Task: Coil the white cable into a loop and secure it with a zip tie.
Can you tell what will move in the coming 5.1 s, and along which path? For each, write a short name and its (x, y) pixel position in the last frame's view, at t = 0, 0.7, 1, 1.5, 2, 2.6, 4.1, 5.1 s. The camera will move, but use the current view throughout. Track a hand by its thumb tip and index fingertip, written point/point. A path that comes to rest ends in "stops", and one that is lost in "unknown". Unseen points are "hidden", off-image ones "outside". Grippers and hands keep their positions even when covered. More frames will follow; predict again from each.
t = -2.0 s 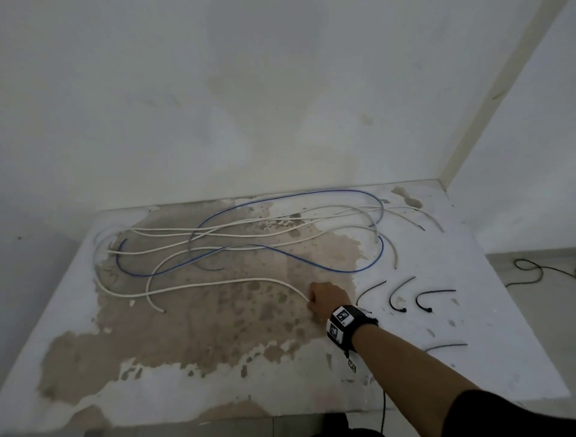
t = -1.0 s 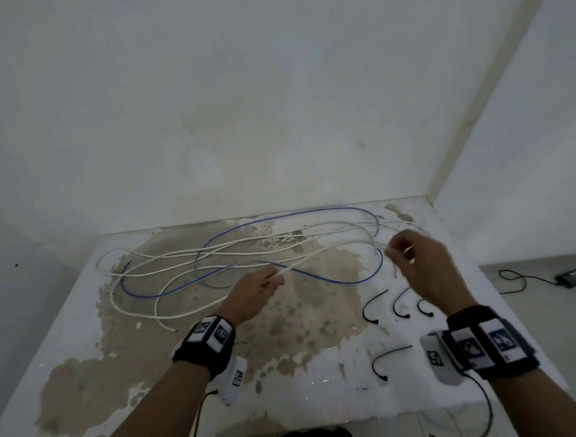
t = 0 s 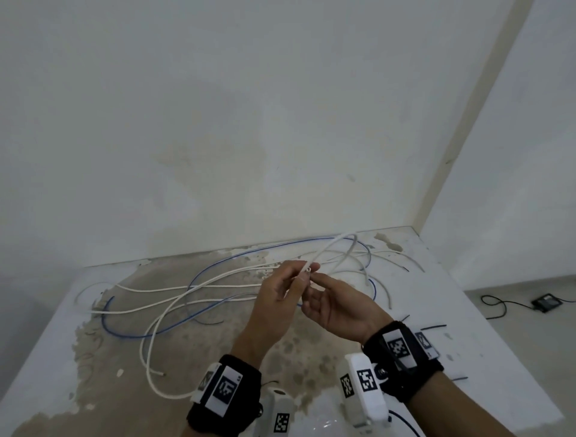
white cable: (171, 306) (262, 276) (254, 267) (231, 273) (264, 266) (266, 288) (252, 242) (234, 261)
left hand: (303, 274)/(316, 267) (233, 188)/(243, 197) (171, 175)/(182, 180) (199, 193)/(201, 200) (235, 213)/(248, 225) (254, 226)/(272, 237) (241, 209)/(258, 209) (228, 222)/(227, 238)
right hand: (304, 274)/(297, 274) (276, 291)/(272, 310) (312, 292)/(308, 313) (309, 238)/(305, 253) (307, 196)/(295, 199) (270, 243)/(263, 233) (260, 241)/(266, 245) (311, 195)/(316, 204)

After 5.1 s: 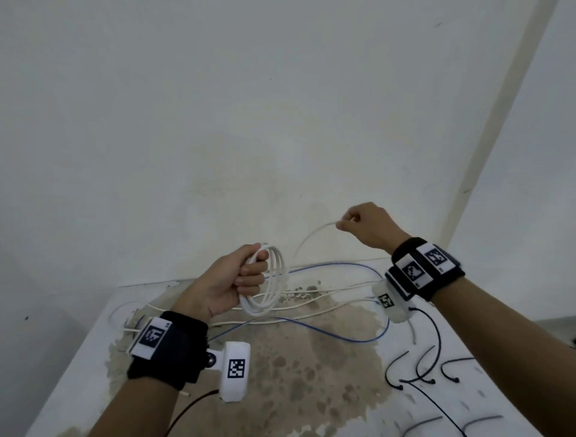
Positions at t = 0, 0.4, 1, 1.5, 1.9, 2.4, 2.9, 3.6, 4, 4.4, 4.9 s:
white cable: (265, 281) (272, 268) (263, 273) (271, 301) (295, 298) (300, 295) (315, 307) (323, 328) (327, 328) (335, 340) (333, 325)
left hand: (263, 245)/(262, 259) (267, 239)/(281, 245) (246, 233)/(243, 246) (273, 256)/(265, 278) (292, 257)/(309, 274) (287, 259)/(297, 276) (305, 263)/(308, 284) (309, 284)/(315, 295) (300, 295)/(311, 290) (321, 294)/(337, 310) (307, 289)/(326, 306)
right hand: (335, 222)/(339, 230) (277, 269)/(276, 262) (334, 352)/(331, 365) (377, 263)/(360, 257) (312, 258)/(313, 255) (302, 302)/(305, 310) (326, 286)/(320, 287) (338, 282)/(325, 299) (351, 291)/(337, 294) (350, 293)/(338, 302) (357, 289)/(349, 292)

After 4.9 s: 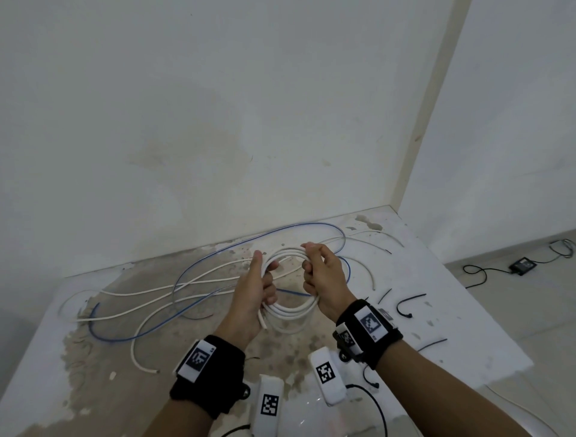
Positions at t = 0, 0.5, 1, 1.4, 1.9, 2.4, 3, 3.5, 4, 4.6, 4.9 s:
white cable: (288, 285) (293, 291) (291, 280) (289, 275) (272, 282) (256, 274) (261, 268) (261, 273) (272, 269) (279, 273) (275, 266)
black zip tie: hidden hidden hidden hidden (355, 309) (328, 257) (294, 251) (297, 250) (271, 246) (271, 246) (264, 243)
left hand: (258, 253)/(280, 267) (261, 247)/(273, 241) (264, 235)/(282, 257) (272, 239)/(282, 239) (253, 247)/(263, 246) (238, 242)/(247, 241) (242, 237)/(248, 234) (236, 238)/(240, 260) (250, 238)/(258, 255) (260, 238)/(259, 264) (248, 235)/(244, 261)
right hand: (309, 247)/(302, 251) (295, 247)/(297, 260) (299, 233)/(299, 247) (302, 237)/(295, 246) (353, 328)/(357, 326) (341, 271)/(338, 274) (294, 240)/(289, 252) (291, 259)/(278, 260) (266, 253)/(277, 262) (274, 250)/(275, 253) (291, 258)/(283, 251)

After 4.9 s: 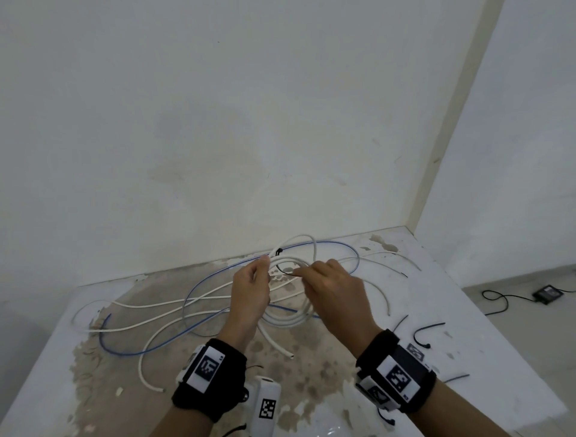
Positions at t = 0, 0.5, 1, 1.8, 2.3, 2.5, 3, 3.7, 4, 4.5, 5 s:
white cable: (290, 290) (298, 301) (299, 302) (299, 306) (302, 313) (308, 313) (306, 301) (304, 300) (309, 295) (306, 302) (301, 308)
black zip tie: (281, 268) (302, 270) (302, 263) (294, 269) (305, 268) (313, 270) (316, 267) (310, 268) (310, 264) (291, 279) (292, 286)
left hand: (264, 256)/(259, 283) (279, 263)/(292, 287) (279, 263)/(296, 264) (271, 268)/(287, 261) (280, 273)/(286, 282) (286, 275)/(297, 283) (284, 267)/(293, 257) (283, 265)/(303, 263) (283, 264)/(292, 246) (278, 267)/(291, 257) (273, 271)/(285, 260)
right hand: (306, 282)/(299, 275) (311, 266)/(318, 258) (307, 256)/(300, 255) (297, 264)/(295, 268) (313, 254)/(310, 256) (317, 258)/(316, 262) (329, 255)/(328, 265) (323, 253)/(322, 261) (318, 250)/(322, 233) (316, 264)/(304, 250) (298, 285)/(294, 296)

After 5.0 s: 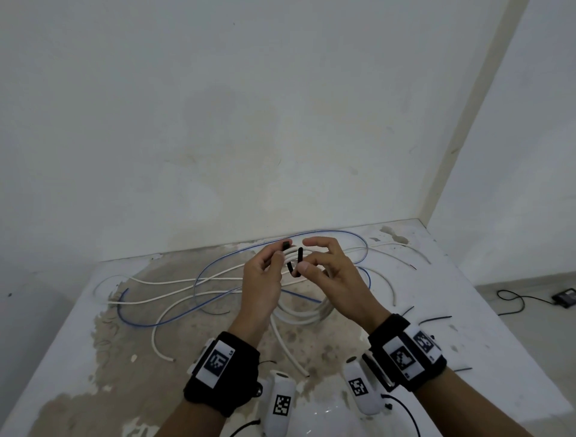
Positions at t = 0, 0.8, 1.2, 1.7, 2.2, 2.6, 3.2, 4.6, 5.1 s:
white cable: (302, 288) (307, 290) (307, 289) (306, 286) (306, 284) (309, 284) (313, 284) (328, 294) (329, 294)
black zip tie: (295, 267) (300, 267) (301, 265) (300, 263) (300, 260) (302, 258) (309, 259) (327, 258) (331, 257)
left hand: (278, 252)/(290, 242) (285, 253)/(296, 243) (286, 253)/(297, 242) (284, 249)/(295, 238) (286, 250)/(296, 237) (290, 249)/(300, 239) (298, 248)/(311, 241) (322, 256)/(327, 256) (324, 259)/(330, 266)
right hand: (300, 266)/(296, 276) (305, 260)/(301, 278) (308, 256)/(302, 272) (304, 258)/(301, 273) (306, 253)/(303, 272) (308, 250)/(303, 258) (321, 242)/(314, 236) (327, 241)/(324, 251) (331, 240)/(335, 248)

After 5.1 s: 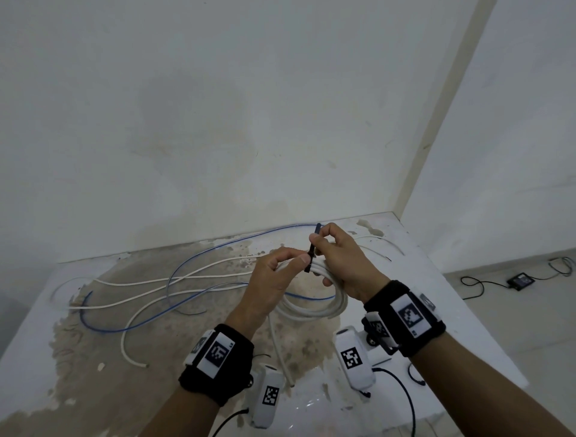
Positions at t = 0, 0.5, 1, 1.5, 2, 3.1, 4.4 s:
white cable: (311, 290) (310, 290) (312, 290) (307, 290) (306, 286) (279, 377) (285, 377)
black zip tie: (311, 252) (306, 252) (308, 249) (300, 253) (300, 250) (288, 362) (290, 369)
left hand: (304, 255)/(311, 262) (301, 253)/(307, 263) (305, 247)/(303, 263) (297, 246)/(292, 270) (289, 243)/(297, 264) (250, 356)/(261, 373) (308, 409)/(274, 349)
right hand: (311, 235)/(315, 243) (307, 244)/(307, 261) (306, 241)/(307, 260) (301, 243)/(312, 259) (319, 232)/(317, 241) (308, 368)/(307, 374) (307, 362)/(299, 352)

